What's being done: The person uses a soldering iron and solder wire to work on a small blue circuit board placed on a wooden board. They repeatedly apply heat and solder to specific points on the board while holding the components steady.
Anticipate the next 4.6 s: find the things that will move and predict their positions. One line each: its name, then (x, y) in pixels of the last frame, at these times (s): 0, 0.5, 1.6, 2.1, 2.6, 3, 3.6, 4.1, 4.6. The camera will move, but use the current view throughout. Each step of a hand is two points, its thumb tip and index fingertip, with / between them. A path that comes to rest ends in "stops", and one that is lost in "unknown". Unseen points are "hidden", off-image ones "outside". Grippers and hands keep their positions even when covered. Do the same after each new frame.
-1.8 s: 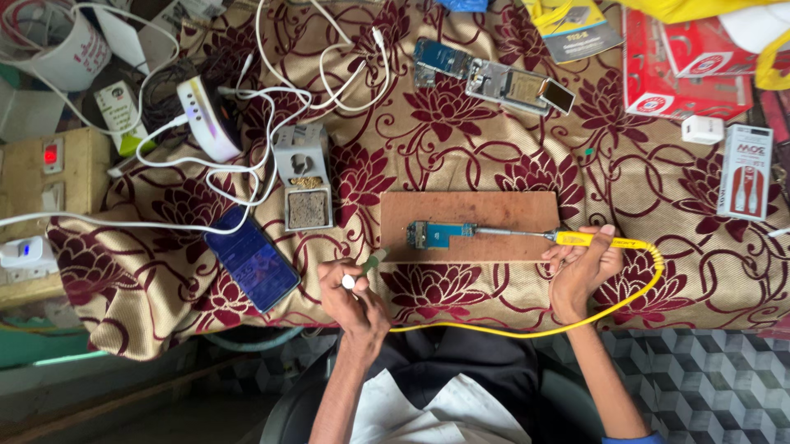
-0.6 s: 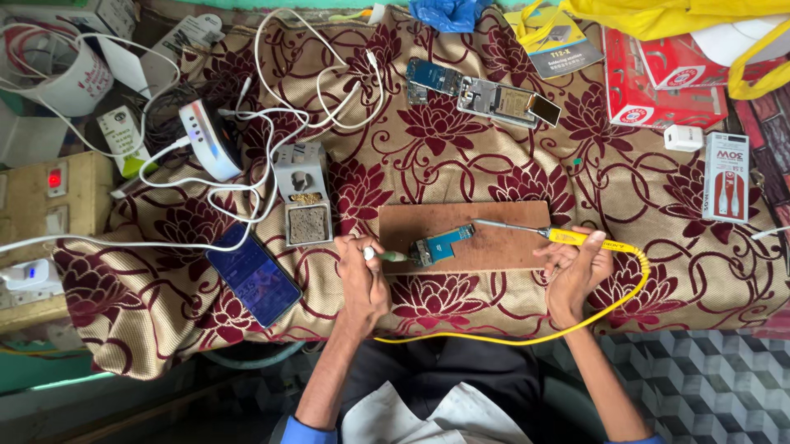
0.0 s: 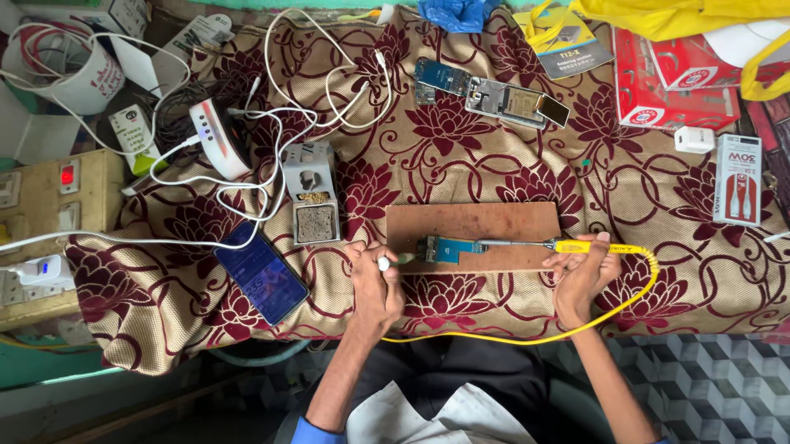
green tool with white cap: (397, 260) (408, 266) (411, 279) (415, 280) (411, 279) (411, 280) (413, 281) (412, 282) (413, 288)
left hand: (391, 263)/(390, 258) (414, 265)/(412, 259) (421, 276)/(415, 269) (425, 280)/(419, 266) (421, 278)/(418, 265) (423, 279)/(418, 266) (425, 281)/(421, 265) (423, 283)/(420, 266) (420, 286)/(424, 276)
right hand: (606, 236)/(578, 242) (623, 238)/(593, 239) (614, 239)/(586, 245) (628, 245)/(598, 247) (631, 245)/(602, 249) (624, 242)/(596, 249) (618, 241)/(592, 249) (616, 238)/(593, 247) (618, 241)/(587, 234)

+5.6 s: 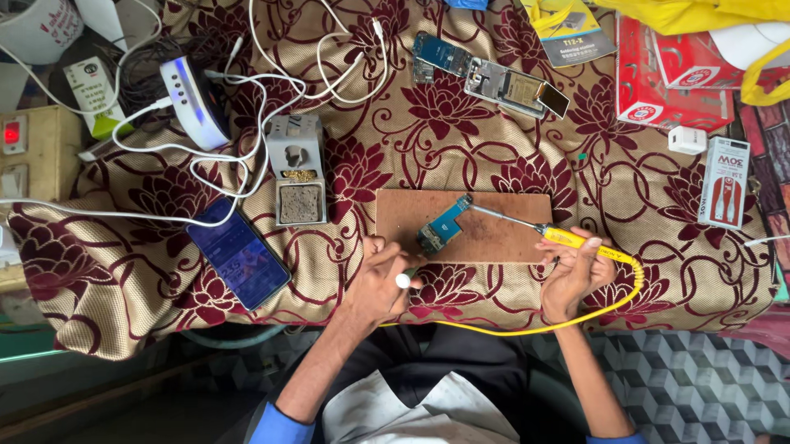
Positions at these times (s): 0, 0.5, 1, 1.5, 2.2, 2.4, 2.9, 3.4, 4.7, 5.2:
yellow soldering iron: (555, 234) (568, 232) (570, 234) (568, 233) (565, 236) (565, 236) (569, 243) (567, 246) (568, 240) (564, 240)
green tool with white cap: (410, 274) (451, 288) (425, 206) (390, 243) (396, 238) (412, 232) (379, 238) (380, 237) (385, 243) (388, 244)
left hand: (422, 277)/(421, 261) (437, 294)/(461, 273) (419, 218)/(435, 200) (396, 253)/(405, 236) (399, 245)/(410, 233) (415, 238)/(422, 230) (382, 244)/(392, 237) (387, 242)/(392, 242) (389, 245)/(391, 248) (388, 244)/(390, 249)
right hand: (597, 240)/(572, 229) (620, 245)/(587, 229) (619, 244)/(585, 229) (617, 241)/(585, 229) (617, 243)/(584, 232) (615, 243)/(582, 233) (620, 245)/(587, 241) (608, 241)/(584, 245) (617, 240)/(584, 240) (606, 237)/(575, 241)

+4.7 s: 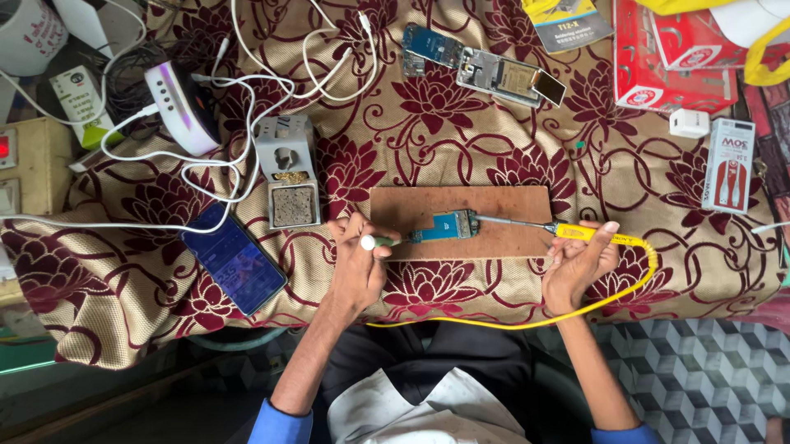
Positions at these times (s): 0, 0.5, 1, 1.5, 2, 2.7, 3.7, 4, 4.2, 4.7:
green tool with white cap: (380, 242) (384, 243) (382, 241) (382, 242) (382, 241) (382, 244) (382, 240) (389, 247) (388, 255) (392, 256)
left hand: (385, 243)/(387, 246) (384, 242)/(386, 247) (383, 240)/(389, 243) (385, 242)/(391, 242) (383, 240)/(392, 243) (385, 243)/(390, 246) (386, 245)/(391, 242) (391, 251)/(395, 246) (394, 255)/(400, 247) (392, 259)/(401, 248)
right hand: (616, 229)/(583, 230) (604, 227)/(574, 232) (599, 224)/(575, 230) (609, 230)/(577, 227) (601, 229)/(582, 230) (615, 237)/(583, 233) (606, 226)/(583, 232) (608, 228)/(587, 230) (606, 226)/(585, 225) (600, 225)/(581, 226)

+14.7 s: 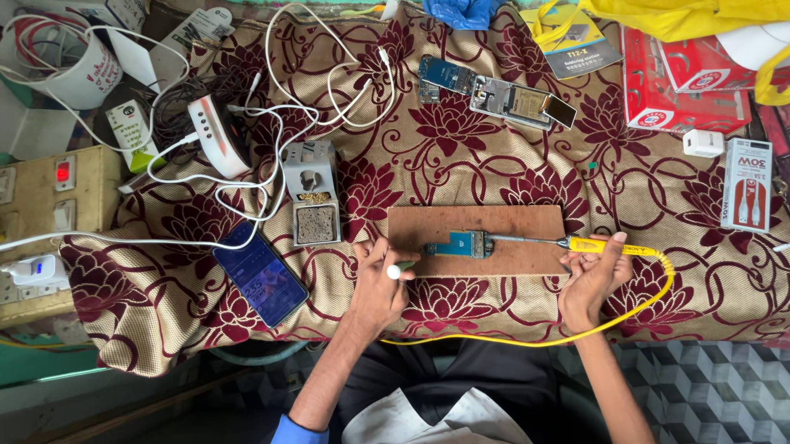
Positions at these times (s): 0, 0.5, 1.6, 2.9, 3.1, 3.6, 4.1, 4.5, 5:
left hand: (407, 274)/(413, 255) (407, 268)/(411, 256) (406, 261)/(410, 255) (399, 259)/(409, 250) (400, 259)/(408, 253) (398, 266)/(410, 254) (403, 265)/(411, 255) (399, 264)/(410, 253) (400, 270)/(409, 257)

